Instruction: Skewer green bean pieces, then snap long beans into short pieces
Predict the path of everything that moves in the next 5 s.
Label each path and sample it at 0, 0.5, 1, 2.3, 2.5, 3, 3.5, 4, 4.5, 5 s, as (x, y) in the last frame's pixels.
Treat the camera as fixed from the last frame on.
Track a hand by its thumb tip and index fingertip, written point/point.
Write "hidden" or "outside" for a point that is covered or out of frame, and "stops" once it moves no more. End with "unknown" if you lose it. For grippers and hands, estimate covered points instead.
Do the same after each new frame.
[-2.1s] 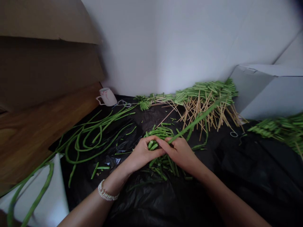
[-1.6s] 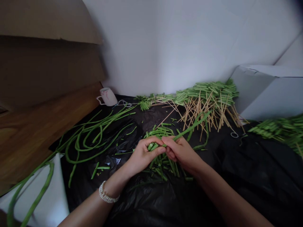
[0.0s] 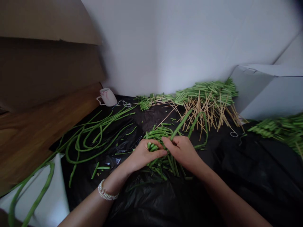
long green bean: (179, 127) (178, 129) (176, 135) (187, 149) (184, 146) (160, 131) (157, 131) (162, 133) (165, 137) (174, 133)
handful of short green bean pieces: (152, 146) (151, 147) (149, 146) (139, 144) (145, 147) (146, 148) (146, 146) (150, 152) (151, 155) (149, 148)
left hand: (168, 152)/(165, 152) (166, 149)/(165, 152) (165, 146)/(163, 147) (148, 129)/(147, 136) (152, 131)/(155, 140) (161, 141)/(157, 146) (159, 138)/(156, 140) (162, 148)/(158, 152) (164, 160)/(163, 162) (162, 143)/(159, 146)
right hand: (163, 139)/(175, 152) (161, 138)/(168, 154) (162, 134)/(169, 152) (163, 142)/(169, 157) (162, 141)/(168, 156) (161, 135)/(165, 146) (159, 145)/(157, 150) (172, 138)/(171, 142) (170, 128)/(170, 137) (169, 132)/(172, 135)

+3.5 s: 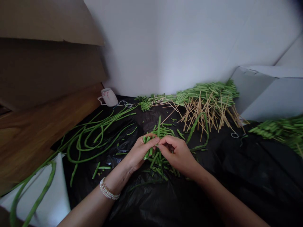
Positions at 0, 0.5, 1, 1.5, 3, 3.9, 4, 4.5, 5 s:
long green bean: (159, 131) (164, 133) (167, 137) (175, 133) (161, 138) (162, 138) (166, 135) (157, 138) (164, 136)
handful of short green bean pieces: (148, 146) (152, 152) (153, 155) (150, 148) (145, 139) (144, 142) (145, 144) (144, 141) (145, 143)
left hand: (161, 138)/(158, 140) (163, 148)/(160, 152) (166, 160)/(165, 162) (164, 143)/(161, 146) (155, 133)/(153, 140) (156, 134)/(153, 140) (157, 138)/(156, 143) (155, 132)/(152, 136) (159, 140)/(158, 146)
right hand: (161, 145)/(159, 150) (173, 138)/(172, 142) (172, 128)/(171, 137) (170, 132)/(173, 135) (164, 139)/(165, 143) (167, 137)/(165, 143) (170, 135)/(166, 135) (161, 144)/(162, 152) (171, 136)/(168, 141)

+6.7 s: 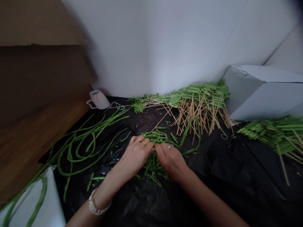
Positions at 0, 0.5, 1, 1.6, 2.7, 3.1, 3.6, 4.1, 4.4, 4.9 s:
long curved green bean: (197, 120) (197, 120) (193, 122) (194, 117) (197, 137) (196, 129) (202, 136) (213, 154) (211, 156) (210, 154)
left hand: (155, 148)/(153, 149) (156, 148)/(157, 154) (152, 134)/(149, 137) (154, 140)/(156, 145) (151, 143)/(151, 147) (158, 148)/(158, 153) (155, 149)/(154, 150) (156, 148)/(153, 158) (166, 173)/(163, 177) (159, 149)/(154, 149)
right hand: (158, 150)/(155, 150) (162, 144)/(163, 154) (185, 129)/(194, 140) (182, 130)/(177, 134) (167, 145)/(167, 143) (157, 153)/(167, 161) (162, 149)/(157, 147) (159, 150)/(160, 158) (173, 139)/(167, 138) (161, 152)/(158, 131)

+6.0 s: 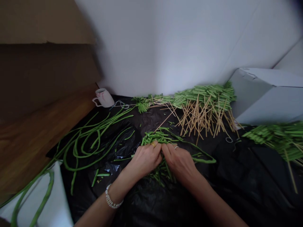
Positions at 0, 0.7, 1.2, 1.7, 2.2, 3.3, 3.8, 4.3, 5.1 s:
long curved green bean: (213, 161) (209, 162) (209, 162) (207, 153) (200, 143) (200, 170) (201, 171) (200, 158) (195, 140)
handful of short green bean pieces: hidden hidden (146, 150) (142, 141) (146, 144) (154, 158) (154, 161) (155, 165) (152, 150)
left hand: (158, 152)/(159, 154) (159, 151)/(155, 159) (153, 143)/(148, 155) (154, 137)/(150, 143) (156, 140)/(158, 146) (163, 154)/(159, 165) (160, 158)/(152, 163) (161, 162)/(159, 166) (163, 149)/(159, 160)
right hand: (168, 151)/(165, 155) (162, 153)/(162, 159) (165, 153)/(164, 159) (160, 159)/(158, 156) (170, 141)/(167, 146) (161, 153)/(167, 166) (161, 156)/(168, 170) (159, 156)/(167, 168) (166, 146)/(164, 144)

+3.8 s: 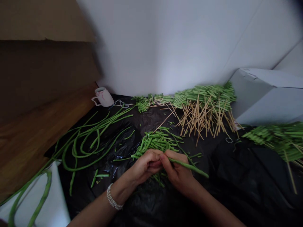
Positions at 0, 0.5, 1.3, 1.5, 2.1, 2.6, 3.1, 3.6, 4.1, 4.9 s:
long curved green bean: (201, 172) (200, 158) (196, 140) (206, 157) (213, 217) (220, 195) (212, 201) (199, 143) (206, 164) (202, 196)
handful of short green bean pieces: (154, 162) (155, 165) (152, 151) (153, 153) (157, 161) (155, 161) (154, 160) (151, 151) (155, 154) (156, 158)
left hand: (160, 159)/(152, 164) (161, 162)/(159, 167) (163, 149)/(159, 160) (165, 152)/(163, 162) (162, 157)/(160, 159) (159, 157)/(153, 163) (171, 167)/(173, 156) (160, 151)/(160, 156) (163, 155)/(168, 158) (161, 158)/(161, 162)
right hand: (162, 156)/(168, 170) (160, 156)/(167, 169) (166, 146)/(164, 144) (168, 148)/(165, 149) (160, 153)/(165, 165) (161, 154)/(167, 171) (161, 157)/(162, 167) (159, 157)/(165, 159) (161, 150)/(168, 162) (164, 151)/(168, 164)

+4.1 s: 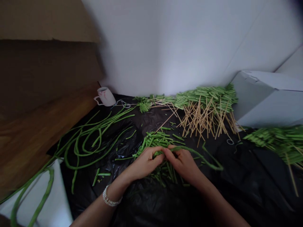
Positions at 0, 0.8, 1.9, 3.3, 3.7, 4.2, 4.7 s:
long curved green bean: (208, 164) (204, 196) (208, 184) (202, 143) (196, 138) (178, 132) (191, 132)
handful of short green bean pieces: (157, 154) (158, 158) (156, 155) (157, 155) (150, 151) (153, 150) (154, 151)
left hand: (165, 155)/(169, 158) (163, 158)/(163, 162) (170, 163)/(170, 156) (171, 157)/(171, 159) (154, 137)/(154, 151) (168, 153)/(165, 155) (167, 152)/(166, 160)
right hand: (164, 149)/(170, 161) (166, 150)/(170, 163) (160, 163)/(164, 171) (165, 148)/(172, 162) (161, 153)/(172, 167) (153, 168)/(168, 176) (166, 146)/(167, 151)

